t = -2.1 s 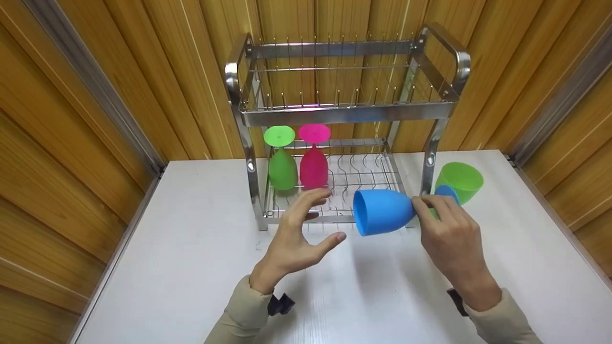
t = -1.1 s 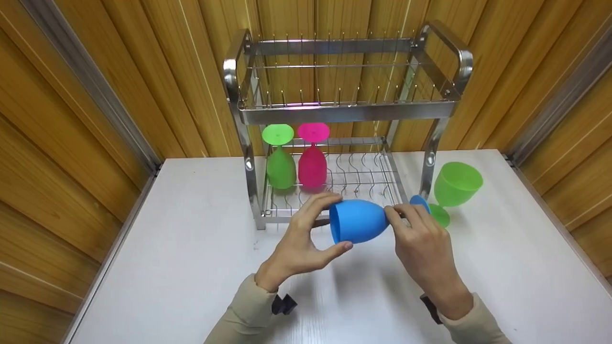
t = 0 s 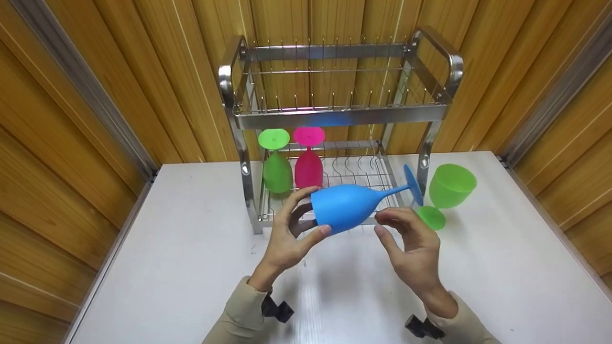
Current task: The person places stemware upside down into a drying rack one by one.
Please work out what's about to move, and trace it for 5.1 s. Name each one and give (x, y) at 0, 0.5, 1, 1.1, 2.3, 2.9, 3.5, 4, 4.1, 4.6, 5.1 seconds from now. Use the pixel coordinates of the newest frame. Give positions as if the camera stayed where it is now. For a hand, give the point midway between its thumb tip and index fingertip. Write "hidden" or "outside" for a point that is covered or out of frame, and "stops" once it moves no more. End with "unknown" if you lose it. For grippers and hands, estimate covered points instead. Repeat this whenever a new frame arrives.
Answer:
blue plastic wine glass: (356, 204) (370, 215) (374, 219) (374, 219) (359, 176) (346, 169) (341, 164) stops
left hand: (331, 211) (342, 218) (346, 221) (346, 221) (255, 186) (256, 190) stops
right hand: (385, 224) (407, 212) (410, 213) (411, 213) (380, 161) (358, 152) (350, 149) (349, 149) (348, 150) (347, 150) (347, 155)

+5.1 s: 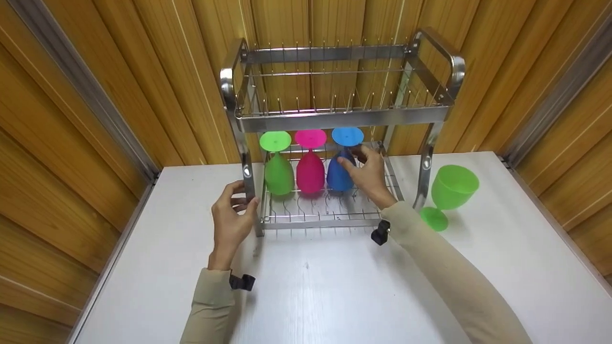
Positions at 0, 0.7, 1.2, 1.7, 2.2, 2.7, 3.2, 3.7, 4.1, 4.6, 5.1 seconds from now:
green plastic wine glass: (450, 192) (450, 192) (450, 192) (450, 192) (450, 192) (450, 193) (450, 193) (457, 192) (467, 189) (491, 186) (463, 193)
left hand: (258, 194) (258, 194) (259, 194) (259, 194) (259, 194) (258, 194) (258, 194) (259, 194) (258, 193) (255, 190) (272, 192)
right hand: (348, 157) (369, 195) (418, 221) (451, 225) (452, 215) (447, 208) (446, 207) (453, 205) (461, 205) (487, 201) (479, 203)

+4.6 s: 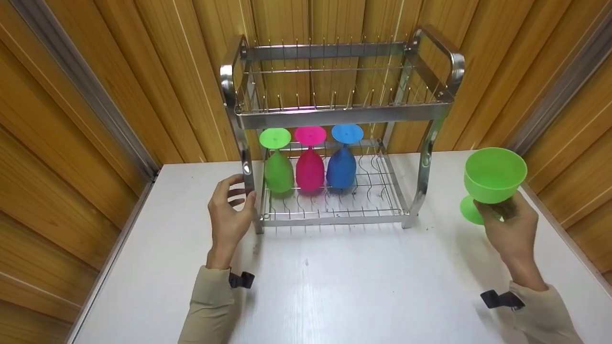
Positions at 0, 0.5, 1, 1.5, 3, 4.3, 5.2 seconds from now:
green plastic wine glass: (490, 183) (462, 190) (423, 203) (397, 207) (358, 220) (367, 213) (373, 217)
left hand: (254, 187) (272, 189) (308, 203) (334, 218) (341, 225) (337, 220) (334, 219)
right hand: (486, 198) (478, 200) (451, 204) (424, 204) (386, 218) (400, 204) (407, 202)

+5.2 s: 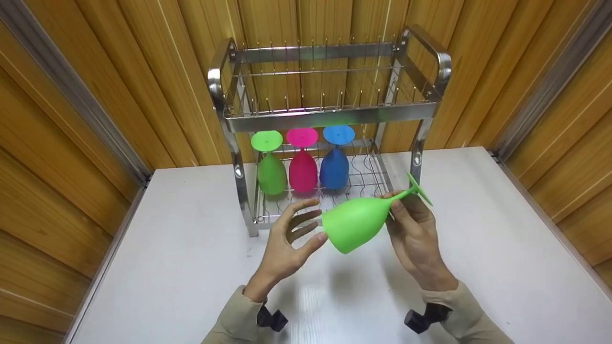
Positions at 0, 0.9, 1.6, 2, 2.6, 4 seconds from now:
green plastic wine glass: (364, 218) (375, 182) (368, 165) stops
left hand: (326, 221) (244, 191) stops
right hand: (399, 202) (388, 164) (377, 146) (377, 143) (377, 144) (375, 164)

